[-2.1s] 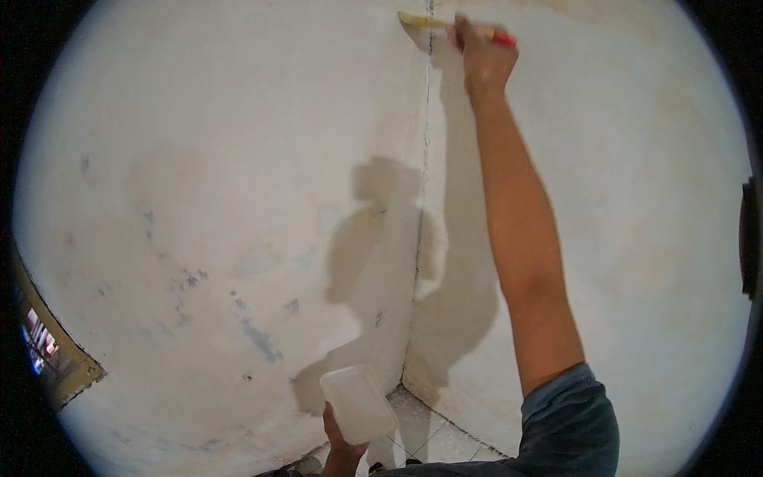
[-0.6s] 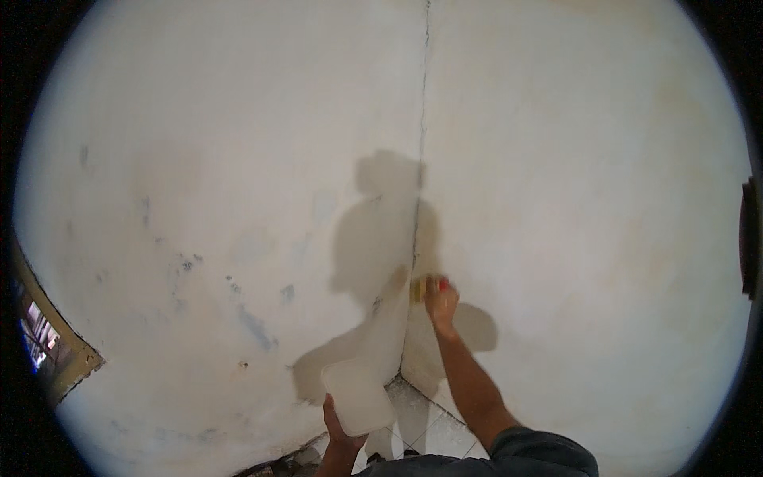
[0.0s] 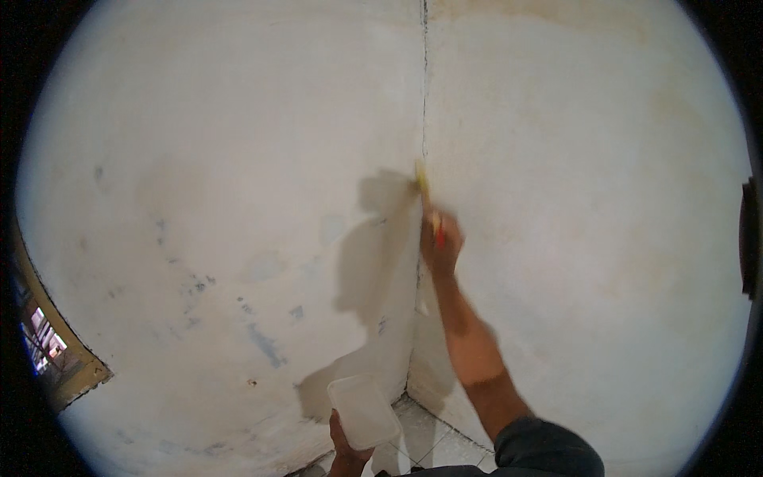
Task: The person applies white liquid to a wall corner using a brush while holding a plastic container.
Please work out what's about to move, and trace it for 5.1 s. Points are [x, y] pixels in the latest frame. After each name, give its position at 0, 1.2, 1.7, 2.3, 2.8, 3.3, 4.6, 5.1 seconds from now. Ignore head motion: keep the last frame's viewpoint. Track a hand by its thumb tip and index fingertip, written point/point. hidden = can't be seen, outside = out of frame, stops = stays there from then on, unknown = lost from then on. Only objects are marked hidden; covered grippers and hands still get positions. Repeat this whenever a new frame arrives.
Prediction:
wooden paintbrush with red tip: [429, 203] [432, 339] [446, 45] [427, 252] [429, 181] [422, 181] [428, 155] [424, 233]
right hand: [427, 213]/[431, 211] [435, 326]/[435, 330] [455, 42]/[446, 42] [423, 246]/[430, 250] [421, 192]/[424, 185] [415, 177]/[417, 177] [419, 159]/[422, 157] [423, 224]/[431, 232]

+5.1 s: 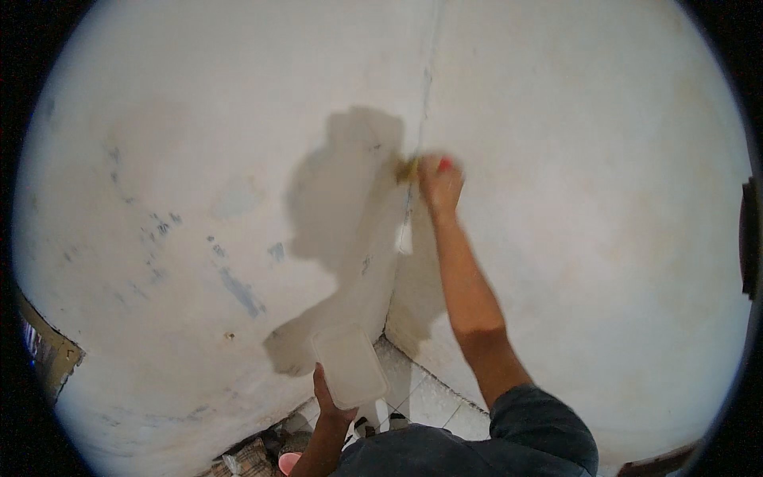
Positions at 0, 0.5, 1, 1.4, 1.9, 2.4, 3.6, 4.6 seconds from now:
wooden paintbrush with red tip: [422, 168] [422, 187] [448, 97] [420, 211] [498, 110] [400, 314] [439, 194] [430, 274]
translucent rectangular plastic container: [349, 364] [350, 364] [345, 366] [343, 367] [347, 366] [339, 370] [328, 374] [345, 370]
right hand: [423, 158]/[430, 167] [432, 189]/[425, 183] [451, 88]/[447, 89] [430, 218]/[424, 208] [505, 102]/[497, 100] [407, 308]/[404, 307] [443, 180]/[443, 197] [433, 271]/[436, 269]

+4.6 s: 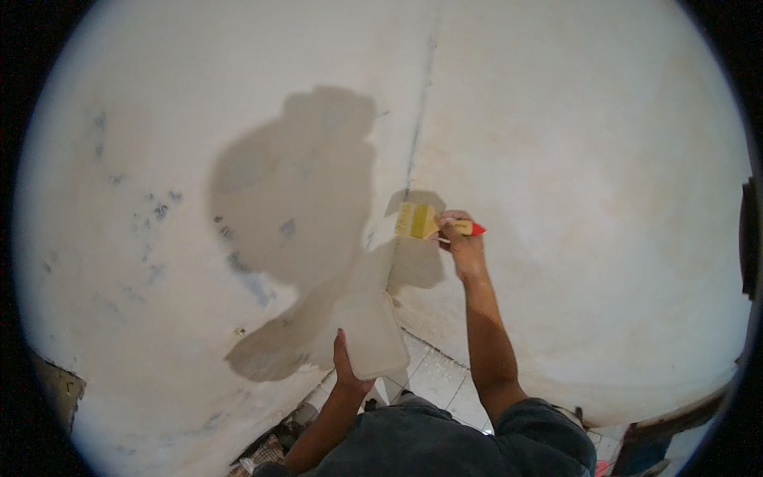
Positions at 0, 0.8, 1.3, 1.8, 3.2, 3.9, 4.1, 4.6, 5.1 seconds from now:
wooden paintbrush with red tip: [439, 224] [389, 299] [396, 295] [389, 304] [406, 292] [413, 294] [415, 296] [410, 298] [403, 298]
translucent rectangular plastic container: [372, 335] [386, 324] stops
left hand: [340, 331]/[363, 317] [352, 318]/[377, 307] stops
right hand: [442, 221]/[444, 219] [393, 304]/[395, 292] [400, 303]/[401, 292] [392, 312]/[393, 300] [409, 300]/[410, 292] [424, 299]/[422, 291] [427, 300]/[426, 292] [422, 298]/[420, 296] [412, 303]/[411, 296]

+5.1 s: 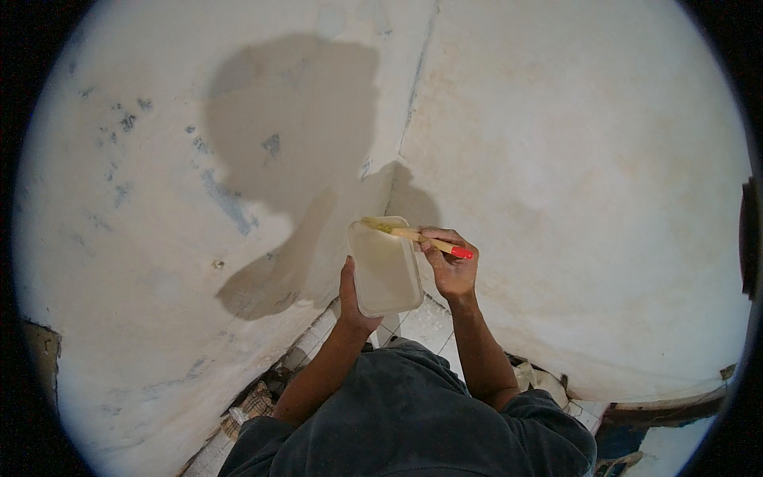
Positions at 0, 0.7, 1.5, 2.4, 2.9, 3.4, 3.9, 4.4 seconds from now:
wooden paintbrush with red tip: [414, 236] [429, 201] [427, 125] [426, 146] [435, 110] [396, 234] [450, 99] [465, 80]
translucent rectangular plastic container: [385, 267] [370, 276] [341, 283] [339, 280] [344, 282] [344, 280] [345, 284] [350, 287]
left hand: [351, 258]/[378, 246] [334, 268]/[362, 255] [304, 279]/[332, 263] [302, 277]/[330, 260] [307, 274]/[337, 258] [307, 275]/[336, 259] [309, 279]/[339, 263] [314, 279]/[345, 265]
right hand: [425, 243]/[423, 234] [449, 207]/[442, 207] [440, 125]/[436, 121] [445, 154]/[434, 148] [448, 107]/[441, 102] [405, 225]/[404, 225] [469, 112]/[463, 106] [476, 74]/[470, 74]

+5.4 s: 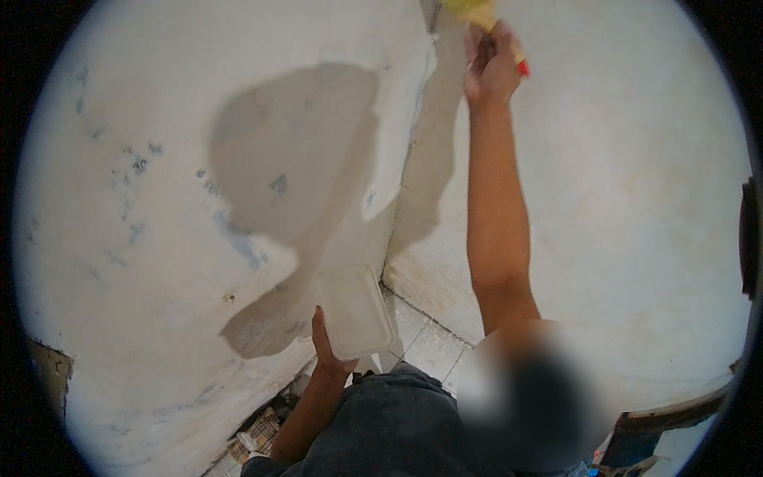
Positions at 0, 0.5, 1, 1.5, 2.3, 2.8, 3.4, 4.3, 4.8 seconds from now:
wooden paintbrush with red tip: [485, 21] [422, 172] [422, 186] outside [453, 52] [416, 219] [450, 82] [414, 178] [465, 32]
right hand: [505, 33]/[497, 25] [426, 159]/[422, 169] [430, 183]/[424, 179] outside [461, 52]/[450, 54] [419, 209]/[412, 207] [469, 97]/[457, 89] [433, 179]/[424, 172] [470, 33]/[463, 34]

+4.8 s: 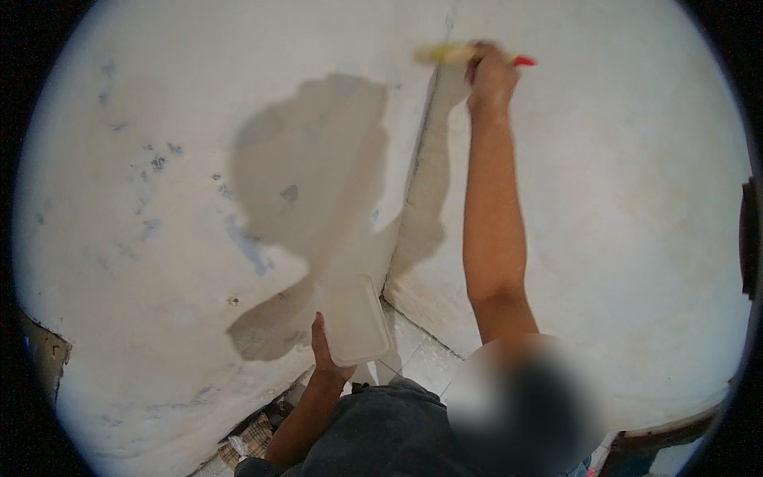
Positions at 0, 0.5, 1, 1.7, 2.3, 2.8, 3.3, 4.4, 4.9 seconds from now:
wooden paintbrush with red tip: [472, 55] [412, 255] outside [478, 29] [415, 250] outside [414, 206] [496, 29] [417, 240]
translucent rectangular plastic container: [353, 320] [360, 316] [355, 315] [342, 318] [351, 312] [355, 313] [353, 317] [378, 293] [374, 287]
left hand: [317, 313]/[345, 298] [323, 310]/[350, 296] [321, 308]/[347, 294] [311, 311]/[338, 297] [317, 306]/[344, 293] [322, 309]/[347, 293] [321, 311]/[346, 298] [349, 278]/[380, 271] [341, 274]/[372, 266]
right hand: [477, 56]/[471, 57] [417, 237]/[415, 239] outside [483, 24]/[484, 35] [423, 237]/[420, 240] outside [419, 195]/[416, 203] [495, 36]/[483, 30] [426, 225]/[421, 232]

